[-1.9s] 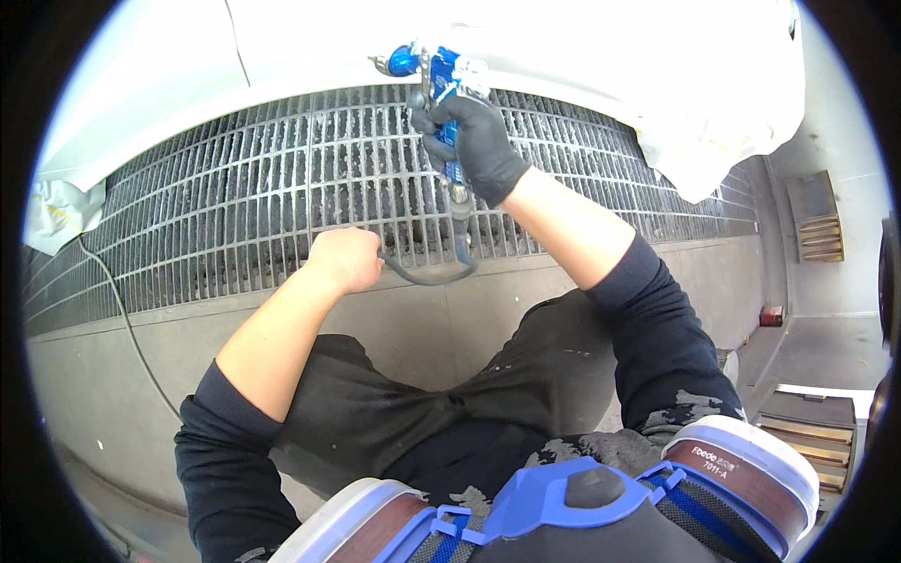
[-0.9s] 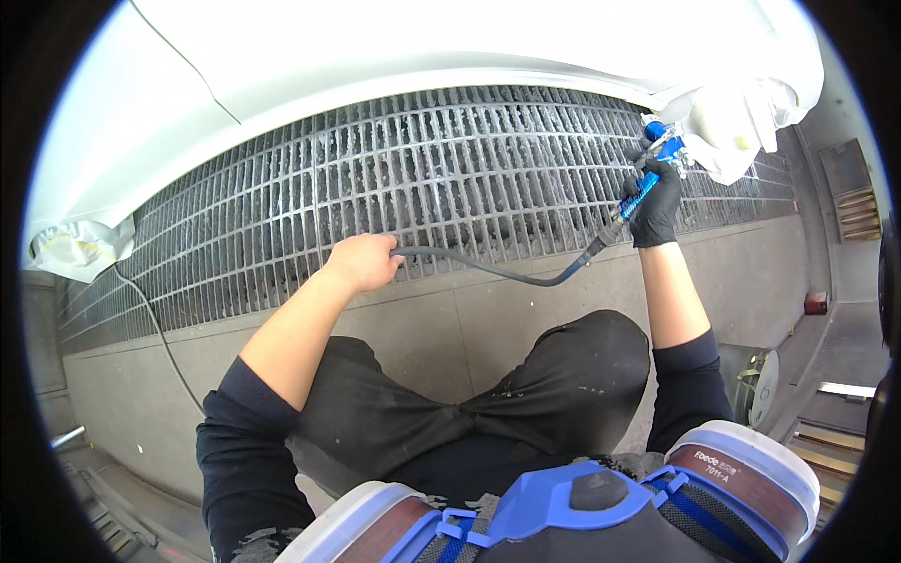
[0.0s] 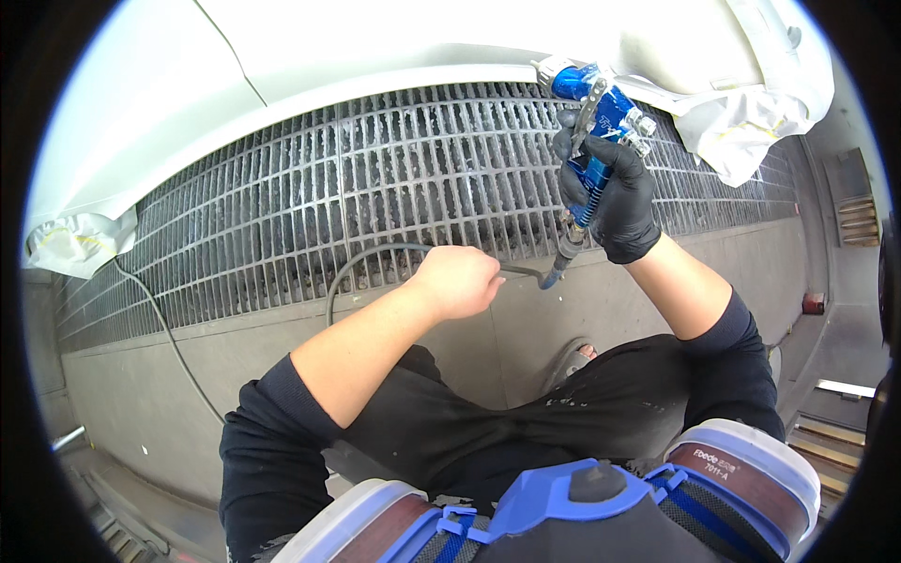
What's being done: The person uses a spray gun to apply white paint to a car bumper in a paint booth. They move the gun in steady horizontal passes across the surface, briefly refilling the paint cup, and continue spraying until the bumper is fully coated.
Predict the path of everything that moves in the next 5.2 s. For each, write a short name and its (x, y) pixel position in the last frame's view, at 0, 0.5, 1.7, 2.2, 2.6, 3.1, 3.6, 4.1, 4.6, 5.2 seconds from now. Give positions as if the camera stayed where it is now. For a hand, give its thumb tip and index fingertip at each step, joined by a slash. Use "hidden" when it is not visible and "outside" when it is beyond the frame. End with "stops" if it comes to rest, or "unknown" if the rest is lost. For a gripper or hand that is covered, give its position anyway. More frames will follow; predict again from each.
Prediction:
blue spray gun with white paint cup: (610, 113) (559, 101) (596, 107) (649, 125) (668, 132) (644, 118) (639, 121) (637, 126) (631, 125) (629, 131)
black air hose: (408, 246) (390, 248) (463, 195) (481, 193) (462, 180) (456, 174) (456, 173) (447, 179) (416, 197) (425, 197)
left hand: (493, 283)/(477, 282) (442, 293)/(433, 290) (545, 224)/(545, 222) (555, 193)/(558, 210) (551, 208)/(528, 228) (534, 205)/(513, 222) stops
right hand: (597, 138)/(564, 124) (545, 128)/(522, 123) (572, 155)/(557, 145) (634, 156)/(612, 155) (659, 161)/(630, 147) (637, 147)/(612, 142) (627, 152)/(606, 137) (627, 159)/(610, 151) (628, 156)/(605, 142) (624, 165)/(607, 160)

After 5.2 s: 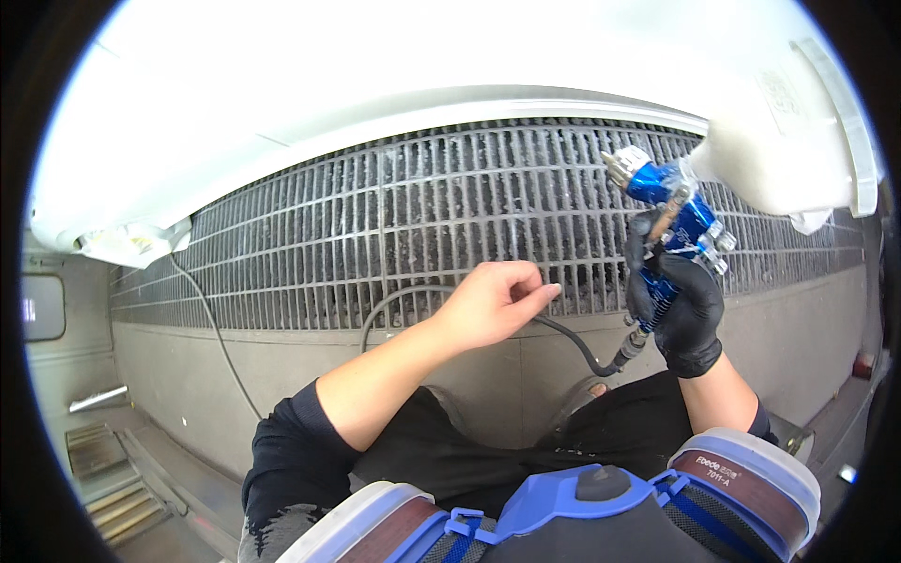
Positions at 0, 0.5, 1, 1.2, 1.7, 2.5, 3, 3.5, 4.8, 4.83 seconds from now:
blue spray gun with white paint cup: (684, 215) (684, 215) (688, 216) (687, 217) (688, 215) (673, 211) (599, 212) (558, 224) (652, 210) (652, 210)
black air hose: (427, 287) (438, 285) (442, 283) (444, 283) (443, 284) (555, 316) (571, 319) (549, 311) (385, 307) (393, 304)
left hand: (553, 292)/(526, 306) (550, 291)/(531, 304) (555, 292)/(537, 303) (555, 288)/(537, 299) (552, 276)/(535, 289) (541, 280)/(525, 292) (531, 278)/(513, 294) (530, 280)/(518, 293) (549, 278)/(539, 275) (550, 277)/(541, 276)
right hand: (669, 263)/(649, 253) (668, 264)/(647, 253) (670, 266)/(653, 255) (670, 266)/(653, 258) (673, 262)/(653, 257) (655, 251)/(637, 250) (590, 258)/(579, 246) (564, 274)/(556, 251) (631, 251)/(616, 246) (634, 252)/(622, 246)

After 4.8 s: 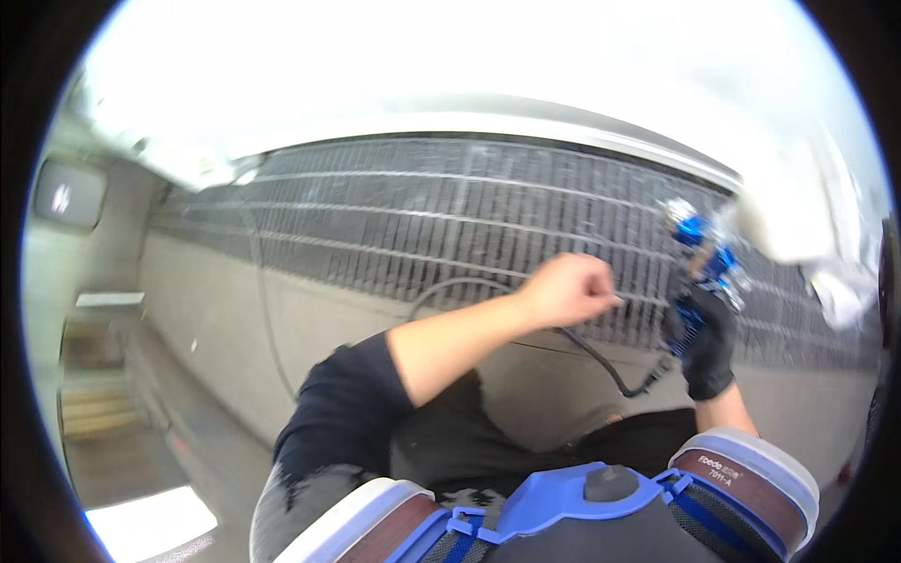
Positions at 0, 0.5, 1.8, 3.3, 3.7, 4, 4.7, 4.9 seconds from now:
blue spray gun with white paint cup: (711, 256) (728, 267) (733, 290) stops
black air hose: (472, 280) (575, 311) (588, 315) stops
left hand: (612, 295)/(603, 292) (592, 128)/(594, 154) (602, 110)/(601, 135) stops
right hand: (690, 287)/(680, 281) (709, 298)/(688, 303) (715, 319)/(697, 323) (712, 319)/(695, 321) (711, 318)/(694, 318) stops

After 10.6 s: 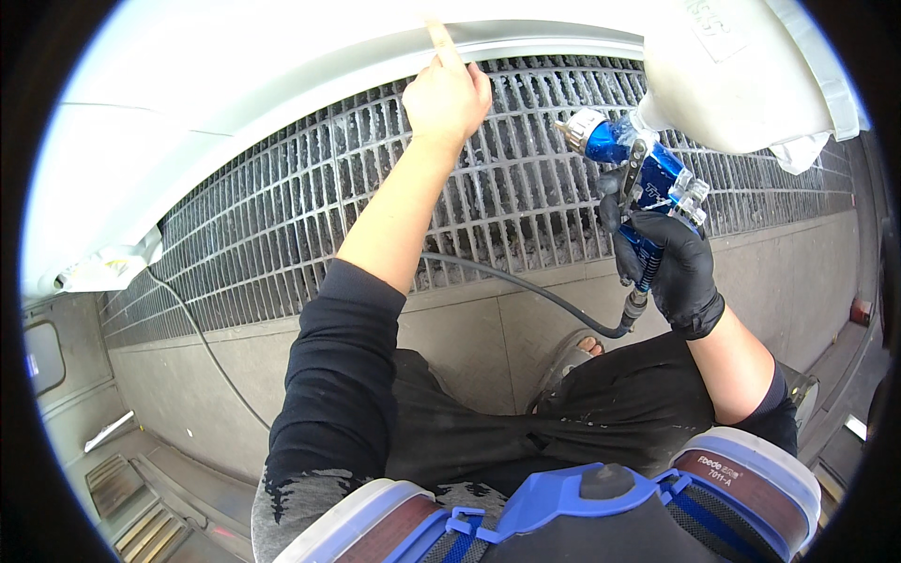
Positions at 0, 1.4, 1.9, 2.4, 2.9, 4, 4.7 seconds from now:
left hand: (474, 71)/(421, 23) (474, 84)/(420, 27) (470, 86)/(419, 28) (470, 84)/(421, 28) (467, 84)/(419, 30) (423, 40)/(432, 55) (427, 26)/(439, 32)

